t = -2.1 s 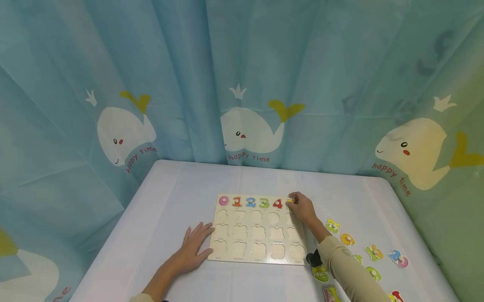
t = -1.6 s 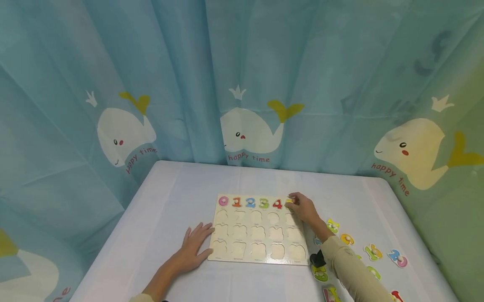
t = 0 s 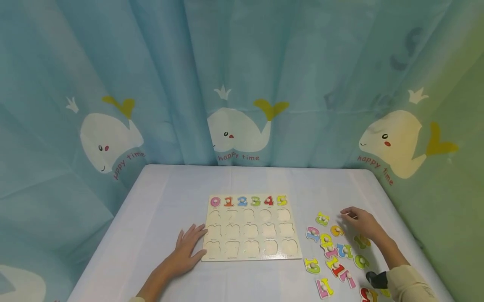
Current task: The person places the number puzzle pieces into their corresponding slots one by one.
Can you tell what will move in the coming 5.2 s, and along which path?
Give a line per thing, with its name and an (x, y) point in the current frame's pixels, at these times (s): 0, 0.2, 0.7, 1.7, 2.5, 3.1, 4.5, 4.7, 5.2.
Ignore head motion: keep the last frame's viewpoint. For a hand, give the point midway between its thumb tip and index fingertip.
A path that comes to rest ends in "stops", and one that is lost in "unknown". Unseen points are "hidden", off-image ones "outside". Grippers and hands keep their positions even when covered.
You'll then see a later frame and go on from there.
orange number 6 puzzle piece: (337, 231) (337, 231) (337, 231) (337, 231) (336, 229) (336, 228) (316, 215) (306, 213) (290, 211)
right hand: (342, 217) (348, 217) (355, 220) (368, 229) (338, 232) (333, 230) (315, 212) (306, 210) (289, 207)

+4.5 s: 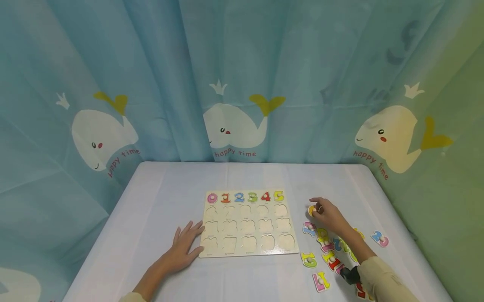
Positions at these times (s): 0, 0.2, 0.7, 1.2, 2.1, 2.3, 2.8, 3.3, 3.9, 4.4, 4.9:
orange number 6 puzzle piece: (312, 211) (303, 209) (287, 207) (271, 206) (251, 211) (245, 212) (236, 214) (224, 215) (214, 214) stops
right hand: (312, 207) (302, 205) (286, 203) (271, 202) (249, 208) (243, 208) (233, 209) (222, 211) (213, 209) (209, 209) (209, 211)

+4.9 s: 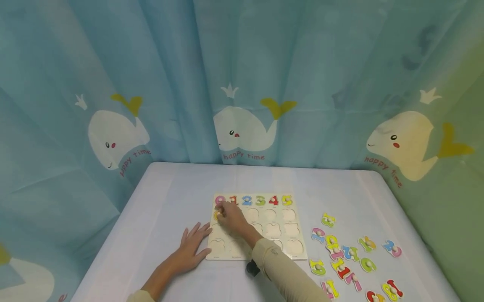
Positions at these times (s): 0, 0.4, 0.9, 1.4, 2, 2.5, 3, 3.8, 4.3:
right hand: (216, 212) (217, 212) (223, 208) (239, 203) (261, 203) (278, 203) (292, 206) (325, 214) (343, 225)

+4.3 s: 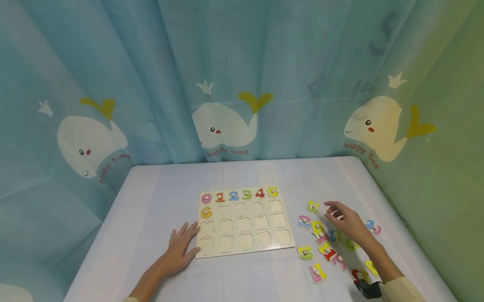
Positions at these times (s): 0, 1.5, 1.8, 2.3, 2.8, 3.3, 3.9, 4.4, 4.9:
pink number 7 puzzle piece: (340, 262) (340, 262) (340, 262) (338, 258) (334, 249) (325, 237) (313, 230) (298, 223) (277, 216)
right hand: (326, 211) (332, 254) (334, 255) (339, 254) (334, 243) (324, 232) (311, 227) (298, 220) (277, 213)

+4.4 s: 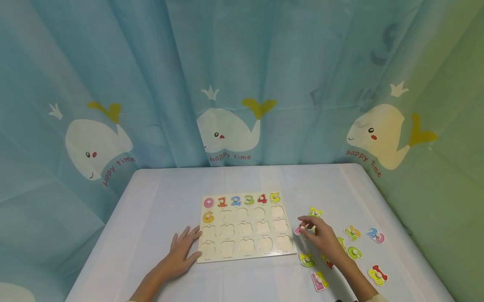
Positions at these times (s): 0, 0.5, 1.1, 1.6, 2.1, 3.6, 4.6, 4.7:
pink number 7 puzzle piece: (300, 229) (279, 221) (261, 216) (248, 215) (240, 214) (228, 213) stops
right hand: (299, 226) (279, 218) (261, 212) (249, 210) (240, 211) (227, 210) (223, 212) (223, 211)

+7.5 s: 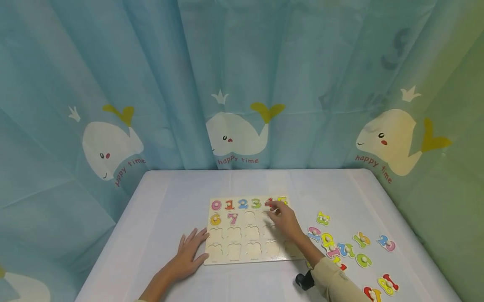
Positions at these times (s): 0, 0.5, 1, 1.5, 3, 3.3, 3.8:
yellow number 8 puzzle piece: (327, 239) (327, 239) (327, 239) (327, 239) (327, 234) (324, 233) (323, 229)
right hand: (267, 209) (283, 209) (299, 216) (327, 224) (328, 231) (326, 232) (323, 228)

